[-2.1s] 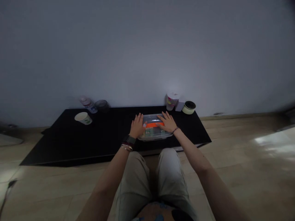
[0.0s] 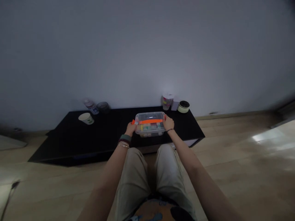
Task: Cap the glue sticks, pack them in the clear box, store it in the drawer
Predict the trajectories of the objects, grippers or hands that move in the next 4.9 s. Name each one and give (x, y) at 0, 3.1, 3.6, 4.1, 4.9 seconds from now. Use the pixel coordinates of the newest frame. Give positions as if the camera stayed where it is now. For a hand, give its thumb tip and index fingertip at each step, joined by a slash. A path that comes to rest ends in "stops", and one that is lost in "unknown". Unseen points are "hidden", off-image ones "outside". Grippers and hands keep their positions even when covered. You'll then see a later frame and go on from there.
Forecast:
white drawer: (170, 145) (169, 152) (166, 152) (166, 156) (166, 167)
left hand: (138, 121)/(135, 121) (145, 165)/(147, 154) (146, 167)/(148, 154) (148, 166)/(148, 155) (148, 185)/(149, 171)

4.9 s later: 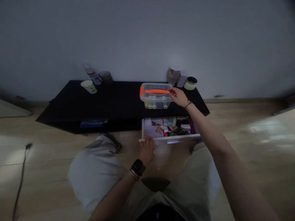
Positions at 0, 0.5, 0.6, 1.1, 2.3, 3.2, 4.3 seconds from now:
clear plastic box with orange latches: (157, 99) (157, 99) (157, 99) (159, 105) hidden (159, 124) hidden
clear lid with orange handle: (157, 92) (156, 91) (156, 91) (159, 98) hidden (158, 122) hidden
white drawer: (170, 133) (169, 136) (169, 136) (170, 137) (174, 137) (174, 127) (171, 120)
left hand: (151, 149)/(152, 138) (151, 151)/(153, 147) (151, 150)/(153, 148) (151, 150)/(152, 148) (151, 152)/(153, 150) (148, 132)/(150, 120) (148, 109)/(146, 103)
right hand: (170, 95)/(167, 92) (159, 94)/(158, 92) (160, 94)/(159, 91) (161, 101)/(163, 96) unknown

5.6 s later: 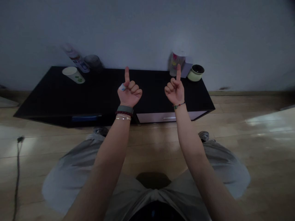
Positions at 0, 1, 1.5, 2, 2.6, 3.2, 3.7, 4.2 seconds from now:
clear plastic box with orange latches: (157, 122) (157, 122) (157, 122) (157, 122) (157, 122) (157, 122) (157, 132) (164, 125)
clear lid with orange handle: (157, 119) (157, 119) (157, 119) (157, 119) (157, 119) (157, 119) (156, 129) (164, 120)
white drawer: (171, 117) (171, 117) (171, 117) (171, 117) (171, 117) (173, 126) (173, 133) (173, 133)

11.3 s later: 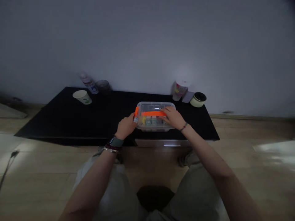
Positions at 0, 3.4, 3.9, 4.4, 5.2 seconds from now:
clear plastic box with orange latches: (155, 120) (147, 115) (148, 115) (133, 111) (134, 111)
clear lid with orange handle: (155, 114) (184, 120) stops
green and white glue stick: hidden (143, 121) (144, 120) (162, 122) (146, 163)
white glue stick cap: hidden (142, 118) (141, 115) (174, 118) (210, 116)
left hand: (136, 118)/(135, 115) (130, 124)/(129, 116) (138, 131)/(138, 129) (129, 127)/(129, 122) (152, 152)/(153, 169)
right hand: (161, 116)/(161, 112) (145, 113)/(147, 112) (135, 113)/(139, 111) (166, 116)/(168, 118) (201, 113)/(193, 121)

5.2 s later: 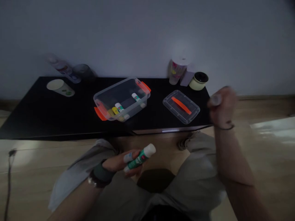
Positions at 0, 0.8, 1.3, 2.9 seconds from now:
green and white glue stick: (140, 158) (140, 128) (146, 121) (128, 92)
white glue stick cap: (215, 100) (166, 109) (162, 108) (162, 108)
left hand: (145, 148)/(148, 164) (144, 128)/(143, 129) (152, 125)/(148, 124) (136, 122)/(132, 111)
right hand: (202, 98)/(192, 107) (169, 108)/(171, 106) (162, 116)/(161, 113) (128, 95)/(121, 85)

